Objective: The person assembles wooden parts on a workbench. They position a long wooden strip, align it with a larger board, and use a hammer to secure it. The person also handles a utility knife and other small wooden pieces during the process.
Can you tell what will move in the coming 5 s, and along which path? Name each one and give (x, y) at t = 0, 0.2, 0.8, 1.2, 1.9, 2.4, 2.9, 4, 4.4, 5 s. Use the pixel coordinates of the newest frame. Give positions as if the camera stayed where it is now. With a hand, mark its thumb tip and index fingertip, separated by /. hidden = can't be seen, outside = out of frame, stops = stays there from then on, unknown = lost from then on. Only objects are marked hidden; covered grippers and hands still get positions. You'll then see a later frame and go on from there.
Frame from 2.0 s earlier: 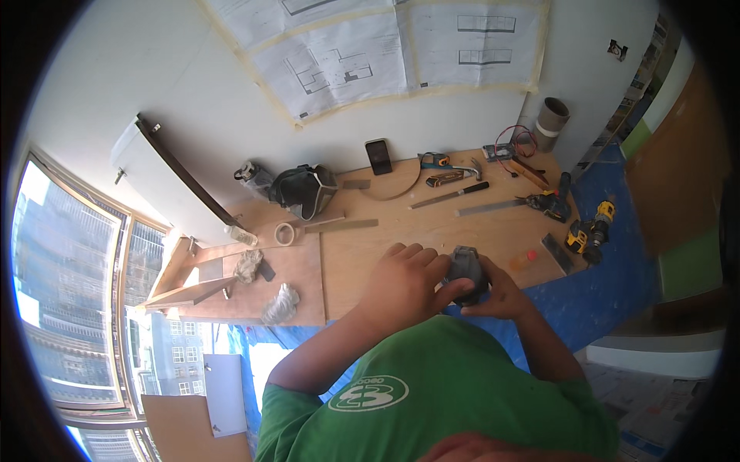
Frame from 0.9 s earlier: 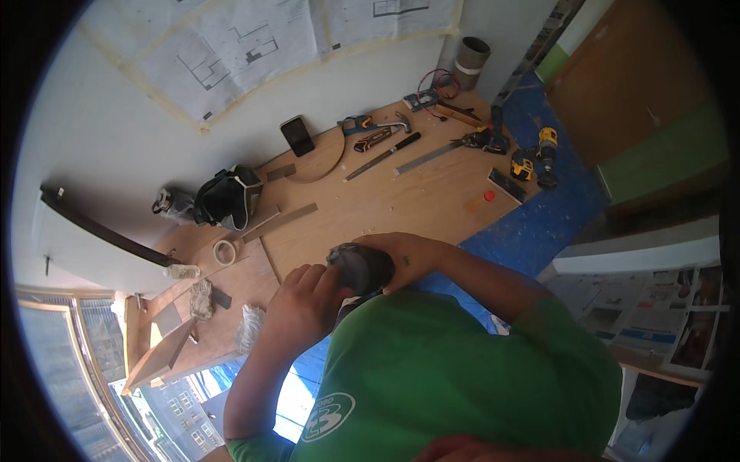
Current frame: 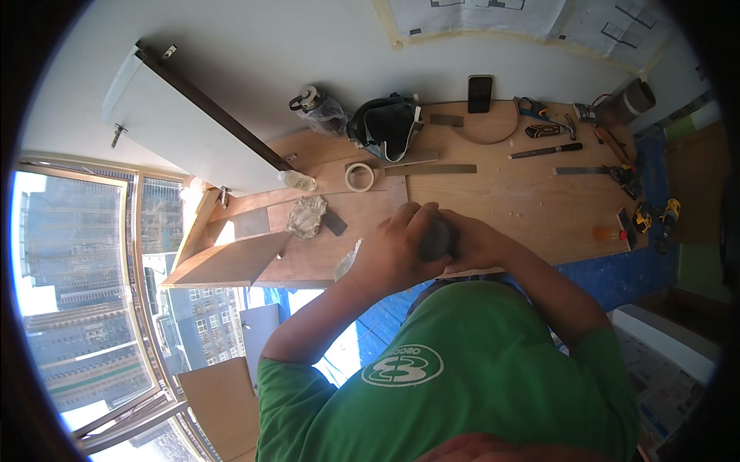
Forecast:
dark grey water bottle: (437, 239) (408, 218) (315, 140) (314, 141) (326, 129) stops
orange bottle with red cap: (608, 234) (608, 234) (608, 234) (608, 234) (609, 236) (608, 151) (569, 102) stops
left hand: (443, 262)/(434, 206) (404, 226)/(388, 181) (312, 131)/(290, 118) (307, 128)/(283, 117) (394, 256)/(373, 246) (450, 347)/(435, 343) (482, 401)/(471, 400) (509, 386)/(498, 390) stops
right hand: (448, 272)/(427, 215) (451, 248)/(446, 195) (552, 342)/(563, 334) (558, 339)/(571, 334) (594, 242)/(610, 231) (594, 152)/(599, 145) (556, 105)/(562, 98) (546, 120)/(546, 117) stops

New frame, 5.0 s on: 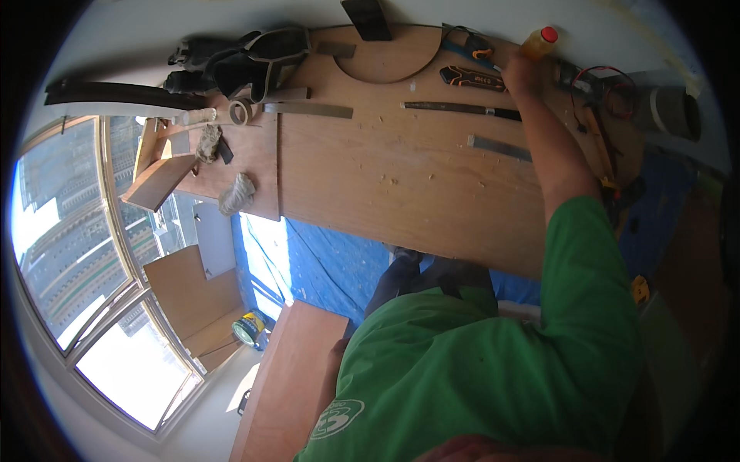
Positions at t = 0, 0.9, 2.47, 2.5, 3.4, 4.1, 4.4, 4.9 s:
left hand: (354, 345)/(350, 339) (356, 337)/(352, 331) (360, 348)/(360, 345) (361, 349)/(361, 346) (370, 342)/(372, 338) (366, 346)/(370, 343) (359, 345)/(363, 341) (364, 341)/(368, 338)
right hand: (506, 66)/(510, 63) (484, 163)/(488, 162) (396, 179)/(393, 173) (396, 180)/(393, 174) (379, 205)/(382, 202) (398, 189)/(400, 186) (400, 186)/(401, 186) (349, 247)/(349, 241)

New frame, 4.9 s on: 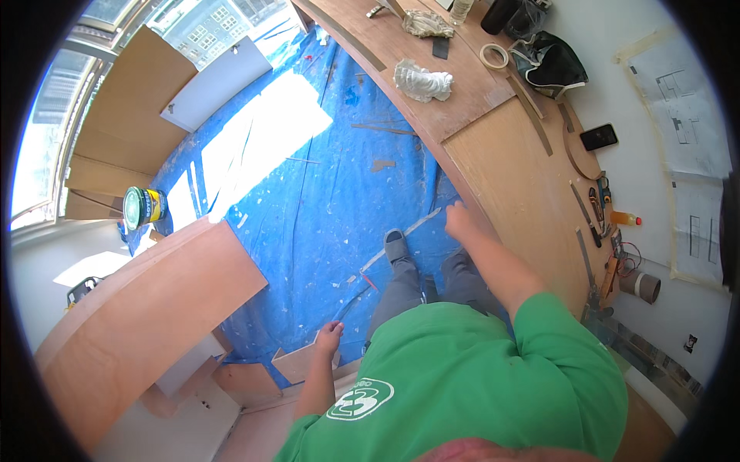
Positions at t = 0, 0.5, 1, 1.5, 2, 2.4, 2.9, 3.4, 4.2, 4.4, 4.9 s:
left hand: (341, 323)/(339, 322) (347, 328)/(340, 327) (304, 250)/(306, 261) (272, 227)/(274, 237) (191, 150)/(194, 155) (210, 82)/(212, 88) (204, 94)/(203, 103) outside outside outside outside
right hand: (449, 222)/(449, 217) (480, 210)/(477, 206) (455, 257)/(459, 268) (395, 136)/(406, 142) (321, 79)/(328, 81) outside outside outside outside outside outside

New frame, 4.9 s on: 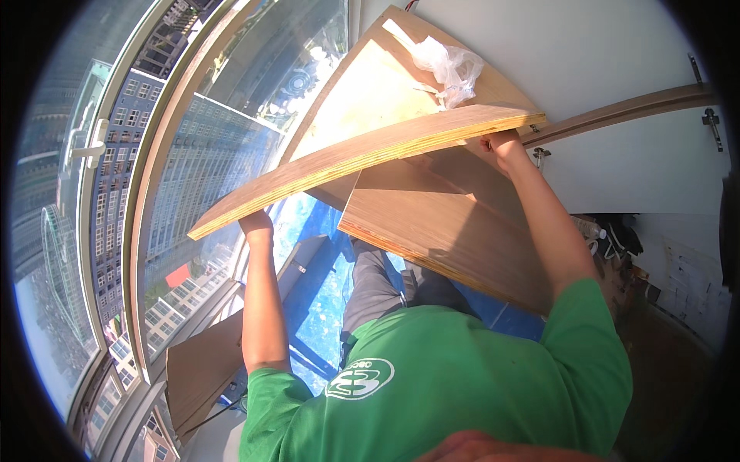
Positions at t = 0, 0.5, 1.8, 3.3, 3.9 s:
plywood cabinet door with hinges: (370, 154) (486, 187) (509, 417) (576, 329) (572, 314)
left hand: (255, 201)/(251, 192) (236, 185)/(239, 177) (531, 384)/(534, 379) (567, 318)/(558, 318) (565, 305)/(559, 302)
right hand: (480, 128)/(479, 128) (601, 242)/(604, 234) (482, 457)/(480, 454) (591, 345)/(588, 344) (590, 329)/(588, 326)

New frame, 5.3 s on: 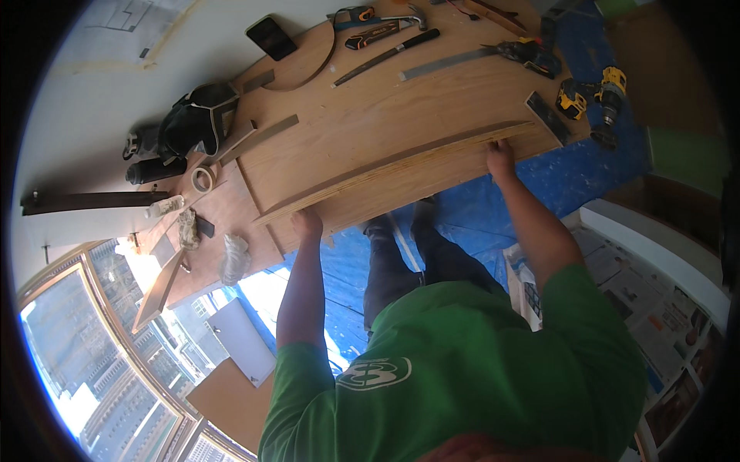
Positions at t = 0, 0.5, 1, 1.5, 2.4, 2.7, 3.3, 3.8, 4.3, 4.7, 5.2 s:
plywood cabinet door with hinges: (395, 165) (391, 170) (391, 173) (385, 169) (370, 178) stops
left hand: (308, 201)/(303, 207) (309, 206)/(296, 203) (312, 208)/(300, 201) (311, 205)/(299, 201) (350, 311)/(348, 321) (383, 336)/(398, 335) (380, 356)/(392, 344) (347, 386)/(354, 372) (284, 442)/(278, 429) (256, 409)/(258, 403) (205, 407)/(205, 405)
right hand: (487, 138)/(490, 137) (491, 144)/(496, 137) (493, 142)/(499, 135) (490, 131)/(495, 128) (496, 229)/(497, 230) (472, 186)/(472, 186) (429, 240)/(432, 237) (309, 295)/(310, 287) (299, 296)/(298, 289) (232, 309)/(234, 305) (249, 335)/(252, 332)

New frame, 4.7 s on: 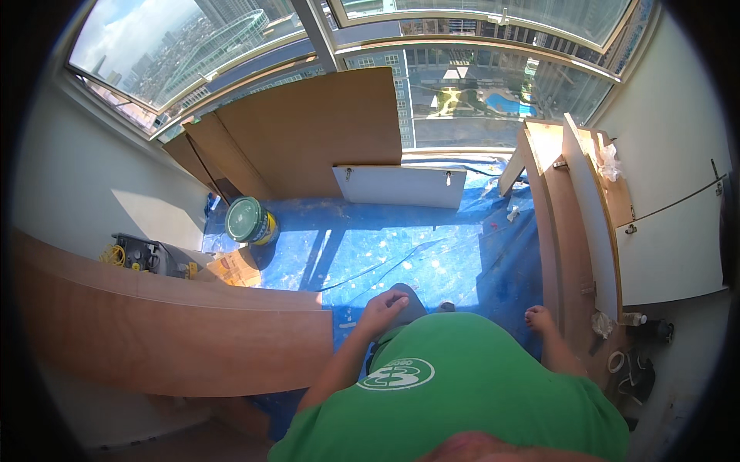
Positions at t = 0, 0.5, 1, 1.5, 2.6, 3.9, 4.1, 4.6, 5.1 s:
long wood veneer edging strip: hidden hidden hidden hidden (454, 124) outside outside outside outside
left hand: (406, 302)/(406, 298) (387, 122)/(386, 120) (371, 60)/(368, 50) (370, 58)/(368, 52) (450, 83)/(448, 75) outside outside outside outside
right hand: (525, 314)/(525, 314) (487, 313)/(487, 316) (479, 295)/(478, 297) (466, 313)/(465, 315) (492, 241)/(489, 245) outside outside outside outside

